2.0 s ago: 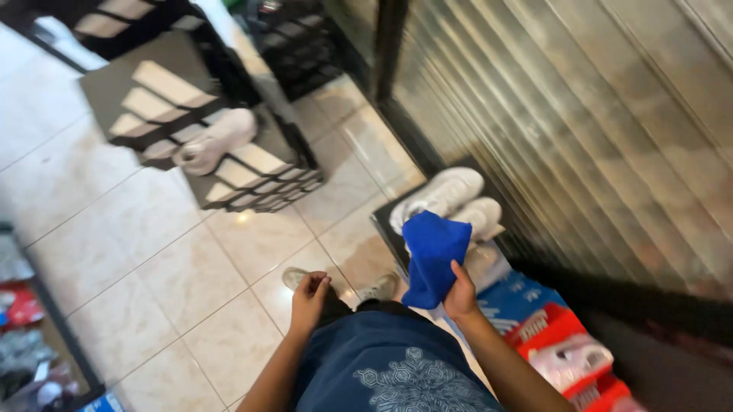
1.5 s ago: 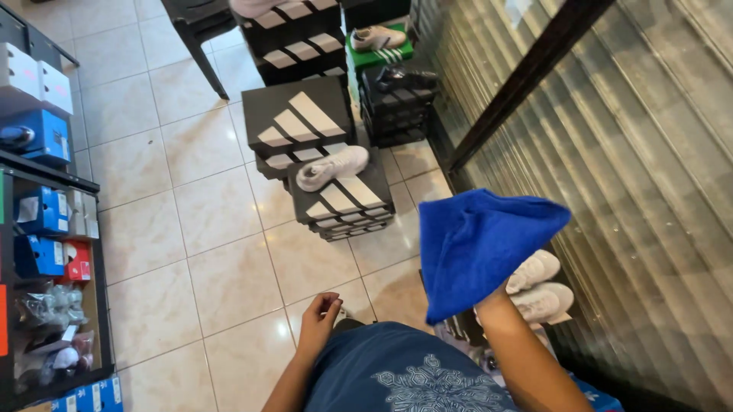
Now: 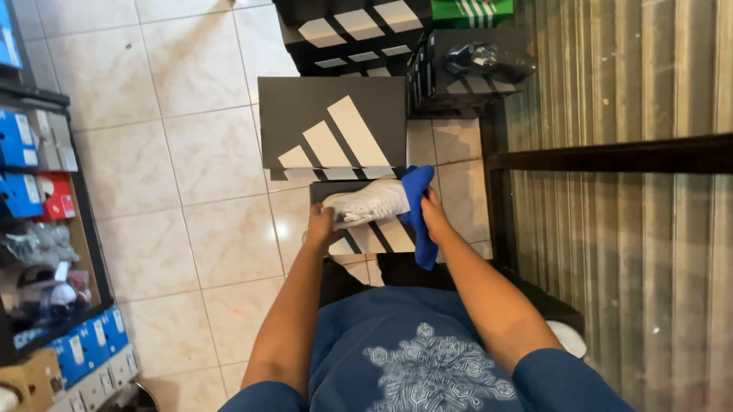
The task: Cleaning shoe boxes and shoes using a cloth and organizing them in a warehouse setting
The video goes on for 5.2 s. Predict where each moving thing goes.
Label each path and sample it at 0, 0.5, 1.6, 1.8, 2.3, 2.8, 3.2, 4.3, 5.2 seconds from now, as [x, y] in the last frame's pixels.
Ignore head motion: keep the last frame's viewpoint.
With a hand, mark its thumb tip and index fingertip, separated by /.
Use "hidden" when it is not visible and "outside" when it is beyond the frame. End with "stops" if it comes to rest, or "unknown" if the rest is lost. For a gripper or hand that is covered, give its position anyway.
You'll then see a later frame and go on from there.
blue cloth: [420, 206] [463, 263] [250, 279] [268, 259] [223, 295] [407, 247] [331, 265] [244, 279] [170, 244]
white plastic-wrapped sneaker: [369, 204] [388, 226] [296, 222] [302, 243] [290, 205] [337, 218] [305, 195] [318, 168] [254, 242]
left hand: [334, 205]/[324, 201] [291, 237]/[318, 218] [222, 338]/[247, 266] [212, 328]/[222, 255] [154, 332]/[200, 233] [194, 319]/[225, 242] [175, 334]/[155, 244] [201, 345]/[213, 282] [179, 359]/[121, 301]
right hand: [415, 189]/[422, 181] [459, 257]/[468, 235] [208, 387]/[181, 333] [232, 340]/[209, 277] outside/[271, 296] [315, 312]/[286, 257] [296, 327]/[291, 257] [184, 373]/[156, 335] [122, 336]/[102, 281]

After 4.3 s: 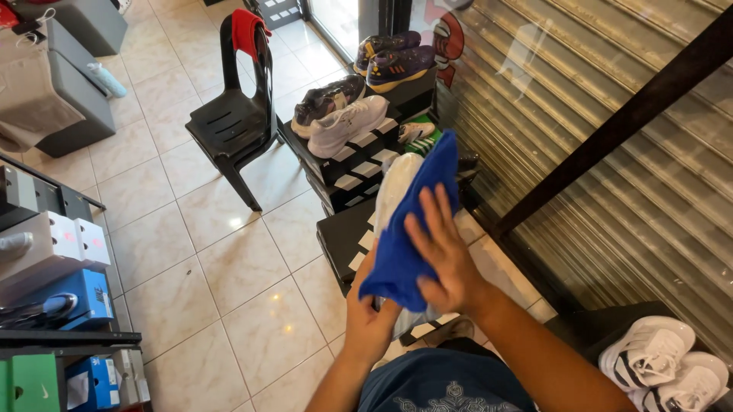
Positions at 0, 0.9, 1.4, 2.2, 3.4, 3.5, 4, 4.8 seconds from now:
blue cloth: [412, 223] [382, 214] [467, 247] [460, 212] [452, 282] [464, 283] [485, 265] [451, 283]
white plastic-wrapped sneaker: [395, 217] [377, 278] [370, 264] [425, 227] [389, 210] [381, 214] [409, 228] [409, 228]
black Adidas shoe box: [429, 326] [429, 326] [429, 326] [429, 326] [429, 326] [429, 326] [429, 326] [450, 316]
left hand: [399, 294]/[389, 261] [394, 301]/[364, 261] [342, 301]/[354, 257] [411, 273]/[387, 244] [392, 243]/[377, 225] [382, 245]/[371, 227] [379, 257]/[358, 238] [408, 310]/[399, 319]
right hand: [406, 287]/[403, 227] [382, 253]/[371, 225] [471, 235]/[439, 227] [462, 240]/[457, 205] [462, 250]/[450, 263] [477, 252]/[462, 263] [483, 263]/[483, 253] [487, 280]/[490, 258]

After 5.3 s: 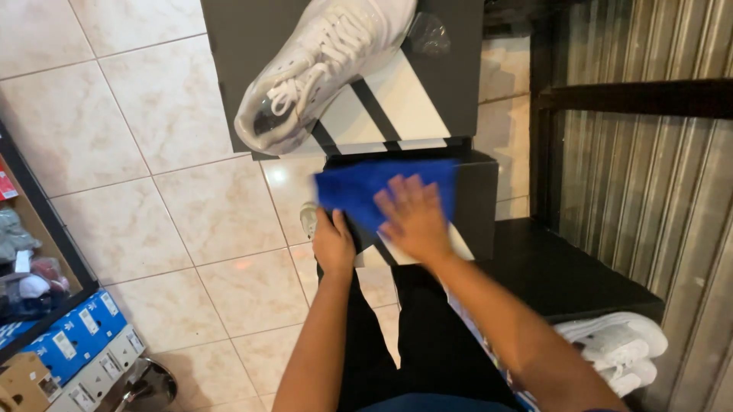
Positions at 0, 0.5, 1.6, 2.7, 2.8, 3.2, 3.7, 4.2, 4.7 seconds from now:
blue cloth: [380, 190] [364, 207] [407, 201] [474, 227] [476, 252] [393, 249] [342, 335] [338, 253] [344, 255]
black Adidas shoe box: [415, 214] [420, 232] [419, 228] [417, 226] [421, 223] [425, 215] [395, 219] stops
left hand: [336, 213]/[326, 202] [358, 218]/[333, 212] [334, 214]/[332, 201] [354, 210]/[329, 208] [355, 210]/[330, 208] [360, 206]/[334, 202] [333, 359]/[321, 297] [306, 245]/[300, 228] [312, 230]/[316, 222]
right hand: [384, 225]/[380, 194] [337, 187]/[348, 182] [391, 226]/[400, 194] [492, 217]/[483, 209] [498, 242]/[486, 237] [393, 241]/[384, 236] [359, 325]/[348, 319] [438, 226]/[486, 186] [438, 219]/[484, 188]

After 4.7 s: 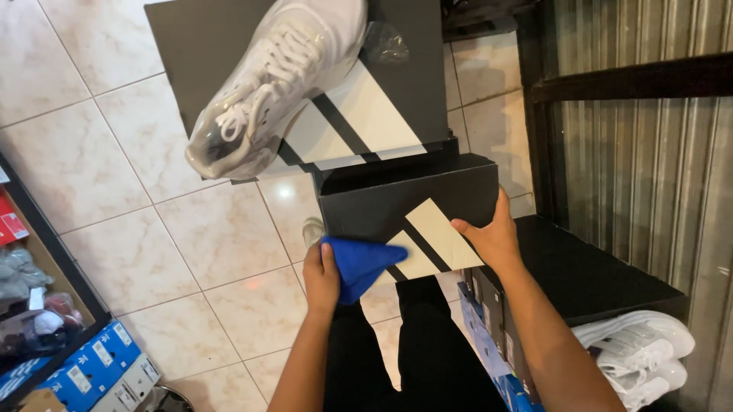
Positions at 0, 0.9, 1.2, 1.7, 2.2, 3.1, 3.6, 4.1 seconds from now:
blue cloth: [359, 263] [371, 222] [343, 243] [332, 260] [257, 284] [410, 151] [387, 137] [353, 163]
black Adidas shoe box: [410, 223] [413, 227] [411, 230] [408, 247] [409, 249] [382, 214] [397, 200] [396, 195]
left hand: [324, 241]/[327, 233] [402, 206]/[395, 183] [331, 224]/[310, 216] [323, 244]/[305, 234] [283, 279]/[300, 275] [238, 192]/[247, 155] [255, 180]/[261, 145] [255, 180]/[256, 153]
right hand: [450, 220]/[495, 184] [448, 227]/[490, 189] [450, 231]/[492, 191] [474, 227]/[496, 195] [571, 253]/[576, 208] [329, 181]/[365, 151] [339, 159]/[398, 140] [329, 194]/[356, 159]

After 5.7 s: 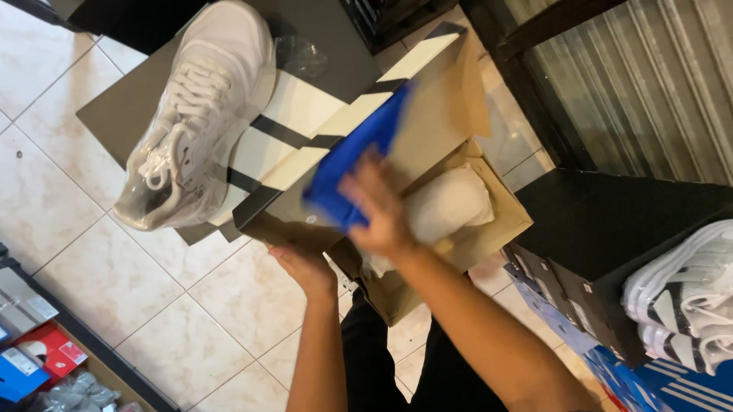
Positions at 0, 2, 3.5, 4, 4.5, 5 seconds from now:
blue cloth: [357, 160] outside outside outside outside [432, 393]
black Adidas shoe box: [407, 200] hidden outside outside hidden hidden
right hand: [342, 210]/[339, 176] outside outside outside outside [452, 399]/[448, 373]

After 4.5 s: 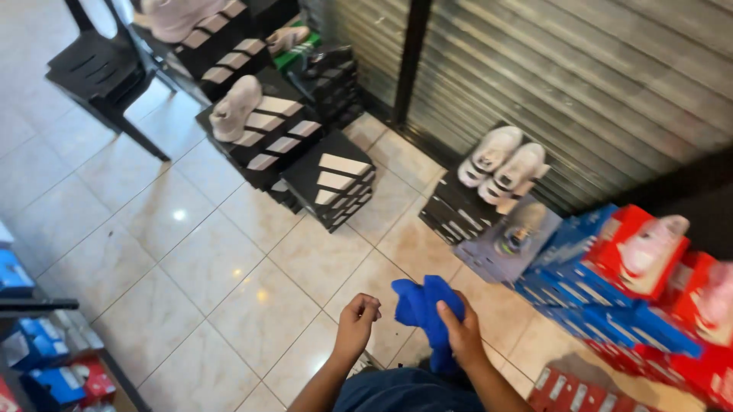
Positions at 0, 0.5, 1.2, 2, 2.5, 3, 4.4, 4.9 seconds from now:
blue cloth: [428, 309] [371, 202] [356, 177] [372, 160] [367, 147] [365, 178] [381, 157] [396, 205]
left hand: [375, 305]/[380, 308] [333, 249]/[337, 251] [324, 186]/[313, 189] [340, 197]/[327, 202] [340, 200]/[329, 207] [341, 198]/[330, 203] [335, 195]/[324, 205] [339, 190]/[330, 202]
right hand: [441, 307]/[439, 297] [379, 195]/[379, 194] [351, 197]/[344, 178] [346, 161]/[357, 163] [341, 153]/[349, 162] [366, 195]/[350, 182] [376, 156]/[379, 150] [397, 190]/[392, 196]

